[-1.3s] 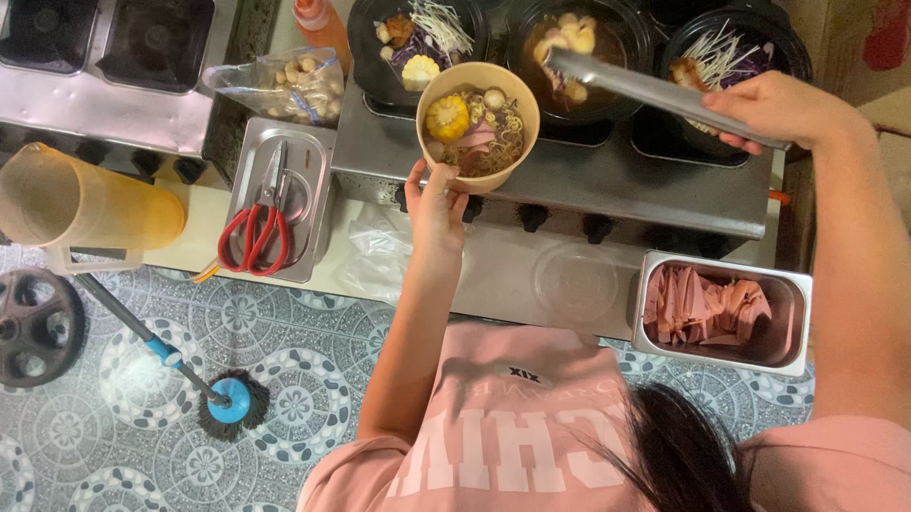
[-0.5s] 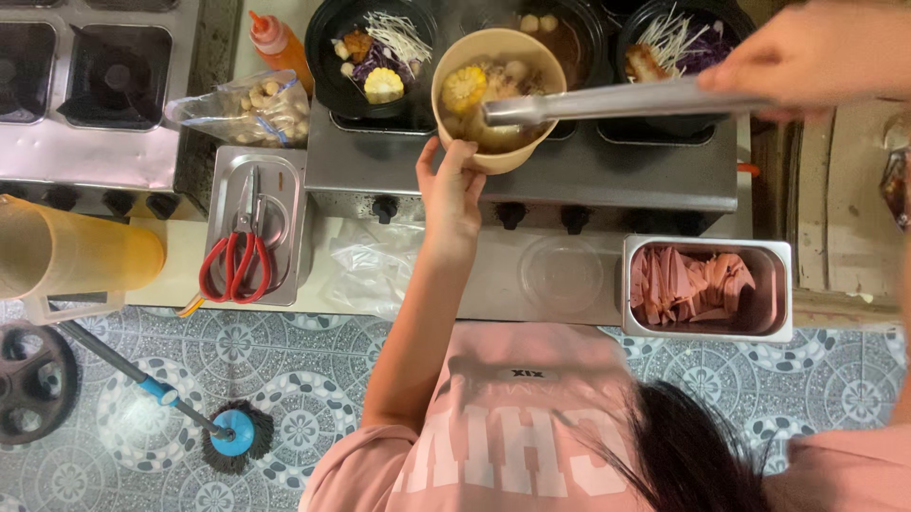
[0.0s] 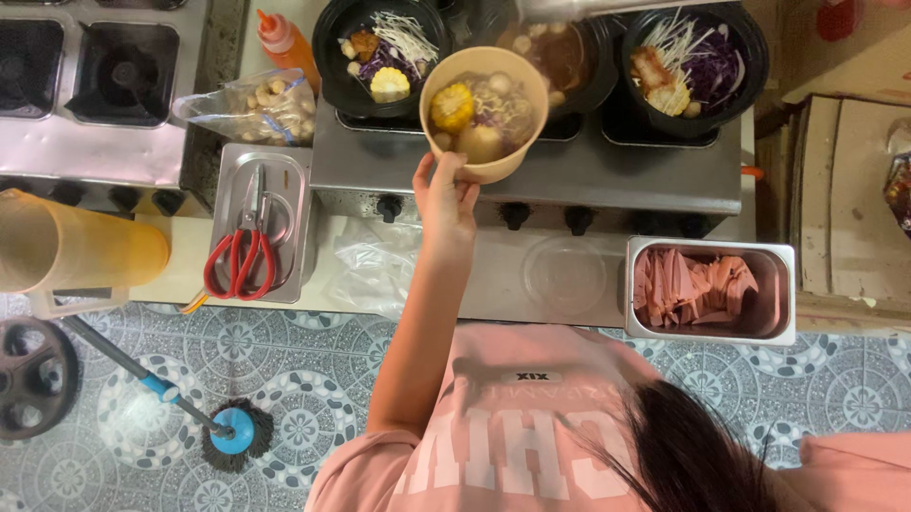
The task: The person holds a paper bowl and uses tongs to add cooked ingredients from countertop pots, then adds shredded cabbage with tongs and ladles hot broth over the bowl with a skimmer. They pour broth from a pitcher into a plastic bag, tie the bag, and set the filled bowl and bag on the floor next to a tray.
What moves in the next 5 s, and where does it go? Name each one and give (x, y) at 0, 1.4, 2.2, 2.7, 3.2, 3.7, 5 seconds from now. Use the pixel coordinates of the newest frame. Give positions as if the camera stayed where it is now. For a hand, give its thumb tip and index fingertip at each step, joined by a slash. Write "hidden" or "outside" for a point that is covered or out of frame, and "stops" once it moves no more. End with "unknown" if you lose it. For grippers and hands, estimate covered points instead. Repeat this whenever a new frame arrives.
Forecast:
brown paper bowl: (484, 112) (453, 125) (484, 106) (472, 112) (444, 128) (453, 125) (452, 133)
metal tongs: (598, 6) (613, 60) (601, 105) (639, 56) (580, 79) (586, 83) (578, 74)
left hand: (459, 156)/(432, 153) (435, 169)/(408, 168) (461, 149)/(433, 145) (449, 157)/(423, 154) (427, 176)/(401, 172) (435, 170)/(407, 167) (432, 179)/(406, 176)
right hand: (733, 35)/(762, 50) (653, 74)/(653, 96) (663, 134)/(689, 129) (700, 91)/(740, 91) (608, 109)/(640, 108) (641, 133)/(660, 136) (626, 116)/(647, 117)

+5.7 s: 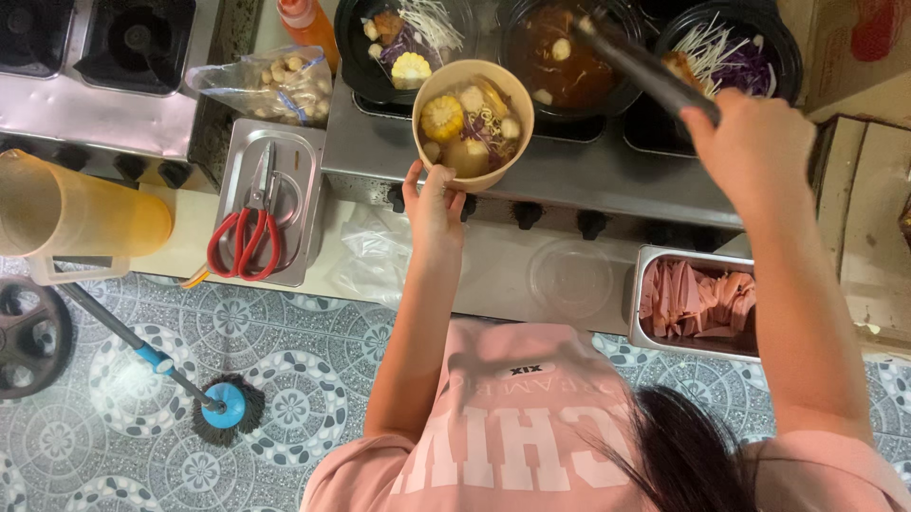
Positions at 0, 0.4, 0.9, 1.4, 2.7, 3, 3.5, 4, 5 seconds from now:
brown paper bowl: (473, 124) (476, 125) (478, 124) (486, 125) (480, 126) (482, 129) (485, 129) (498, 130) (591, 235)
metal tongs: (651, 74) (613, 85) (593, 133) (646, 61) (645, 109) (662, 86) (653, 60) (615, 135) (670, 329)
left hand: (449, 170)/(419, 161) (450, 172)/(422, 162) (452, 169)/(425, 159) (458, 171)/(431, 160) (452, 172)/(425, 161) (453, 175)/(426, 164) (455, 173)/(428, 161) (461, 171)/(441, 157) (532, 260)/(524, 228)
right hand: (685, 114)/(722, 126) (644, 116)/(673, 124) (646, 171)/(662, 169) (686, 104)/(718, 107) (695, 151)/(722, 153) (694, 90)/(742, 74) (686, 40)/(729, 35) (693, 159)/(716, 145) (692, 378)/(712, 381)

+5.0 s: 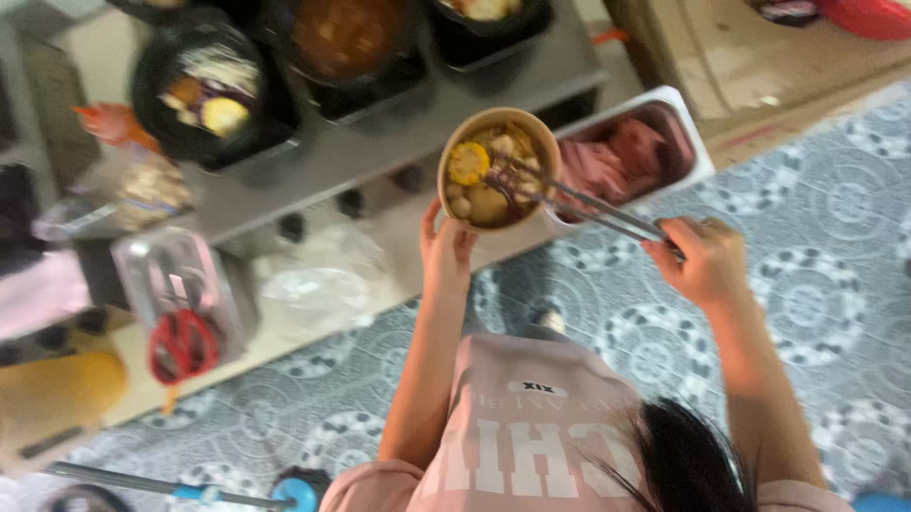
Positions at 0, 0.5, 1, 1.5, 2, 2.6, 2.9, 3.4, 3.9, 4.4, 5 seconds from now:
brown paper bowl: (498, 169) (507, 198) (536, 151) (603, 78) (637, 106) (546, 188) (458, 253) (413, 227) (381, 193) (373, 178) (367, 169)
metal tongs: (598, 210) (684, 182) (621, 155) hidden hidden (637, 155) stops
wire skimmer ladle: hidden hidden outside outside outside outside (476, 4) (357, 8) outside outside (383, 35)
left hand: (460, 221)/(441, 198) (484, 241)/(469, 227) (517, 199)/(502, 180) (578, 130)/(562, 116) (623, 160)/(597, 148) (556, 244)/(524, 242) (476, 305)/(446, 311) (420, 281)/(396, 286) (380, 250)/(358, 251) (362, 235)/(343, 231) (354, 227)/(337, 223)
right hand: (644, 241)/(662, 234) (711, 205)/(728, 199) (620, 166)/(641, 147) (797, 3)/(748, 26) outside/(855, 4) (656, 139)/(656, 123) (511, 78)/(501, 24) (429, 37)/(423, 12) (494, 4)/outside outside (479, 41)/(487, 59)

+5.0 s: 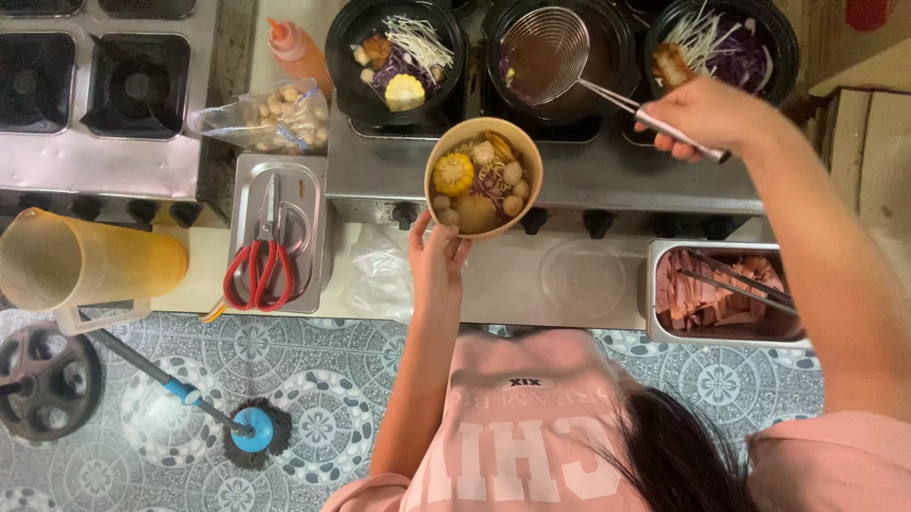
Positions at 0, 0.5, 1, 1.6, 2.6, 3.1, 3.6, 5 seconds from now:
brown paper bowl: (483, 178) (482, 155) (496, 133) (511, 127) (455, 140) (474, 144) (486, 131) (522, 167)
wire skimmer ladle: (581, 80) (611, 69) (635, 66) (589, 103) (591, 82) (608, 64) (536, 120) (579, 89)
scoop of cooked shredded purple cabbage: hidden (533, 45) (520, 48) (516, 121) (463, 135) (477, 135) (492, 135) (531, 163)
left hand: (449, 227)/(428, 212) (449, 202)/(426, 190) (462, 179)/(433, 171) (474, 169)/(448, 159) (427, 195)/(407, 184) (442, 192)/(420, 183) (451, 177)/(431, 169) (454, 199)/(461, 172)
right hand: (647, 112)/(642, 130) (685, 121)/(662, 138) (750, 157)/(720, 163) (728, 203)/(733, 160) (670, 130)/(674, 137) (695, 129)/(676, 142) (659, 209)/(658, 182) (671, 165)/(650, 159)

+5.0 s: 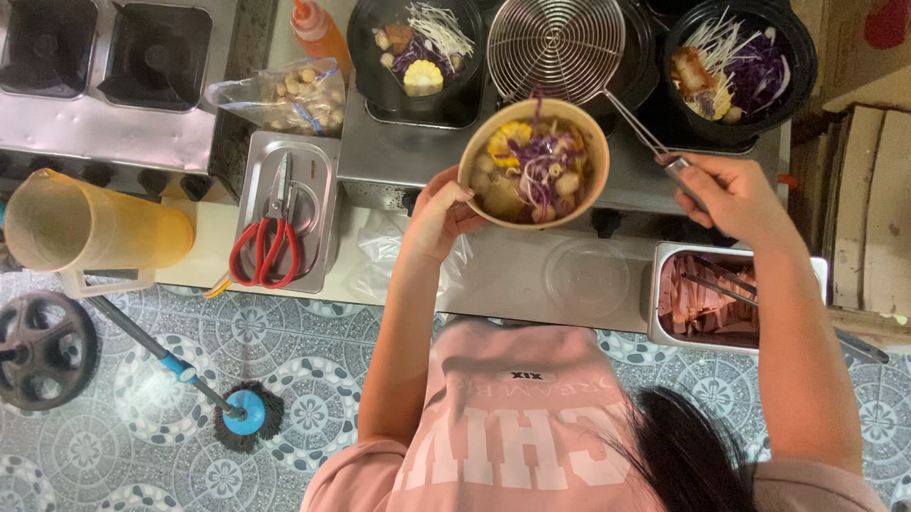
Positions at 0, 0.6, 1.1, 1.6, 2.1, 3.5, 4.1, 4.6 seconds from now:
brown paper bowl: (534, 164) (535, 155) (567, 188) (727, 247) (848, 374) outside outside outside
wire skimmer ladle: (598, 85) (666, 67) (647, 90) (809, 180) outside hidden hidden hidden
scoop of cooked shredded purple cabbage: (542, 161) (539, 151) (554, 183) (675, 226) (744, 320) outside outside outside
left hand: (464, 191)/(472, 165) (471, 188)/(459, 166) (494, 224)/(481, 200) (598, 256)/(588, 227) (668, 326)/(661, 296) outside outside outside
right hand: (683, 171)/(661, 164) (729, 192)/(728, 166) (685, 198)/(674, 182) (777, 297)/(750, 286) outside outside outside outside

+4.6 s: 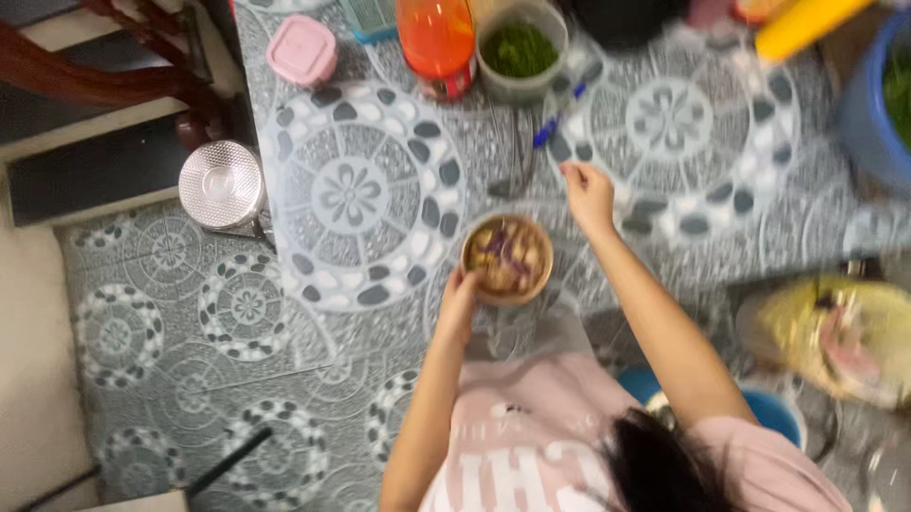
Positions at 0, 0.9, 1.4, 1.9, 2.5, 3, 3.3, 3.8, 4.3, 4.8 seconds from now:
brown paper bowl: (507, 257) (539, 226) (537, 224) (537, 223) (539, 224) (539, 224) hidden hidden hidden hidden
pinch of chopped green herbs: hidden (536, 71) (536, 216) (538, 218) (538, 218) (538, 218) hidden hidden hidden hidden
scoop of cooked shredded purple cabbage: (510, 255) (531, 235) hidden hidden hidden hidden hidden hidden hidden hidden
left hand: (480, 265)/(477, 253) (512, 265)/(499, 258) (508, 257)/(503, 253) (508, 247)/(507, 242) (513, 266)/(508, 258) (408, 414)/(407, 389) outside outside outside outside
right hand: (563, 156)/(558, 155) (524, 90)/(520, 72) (553, 215)/(526, 197) (548, 199)/(539, 190) (553, 193)/(543, 179) (412, 400)/(404, 407) outside outside outside outside

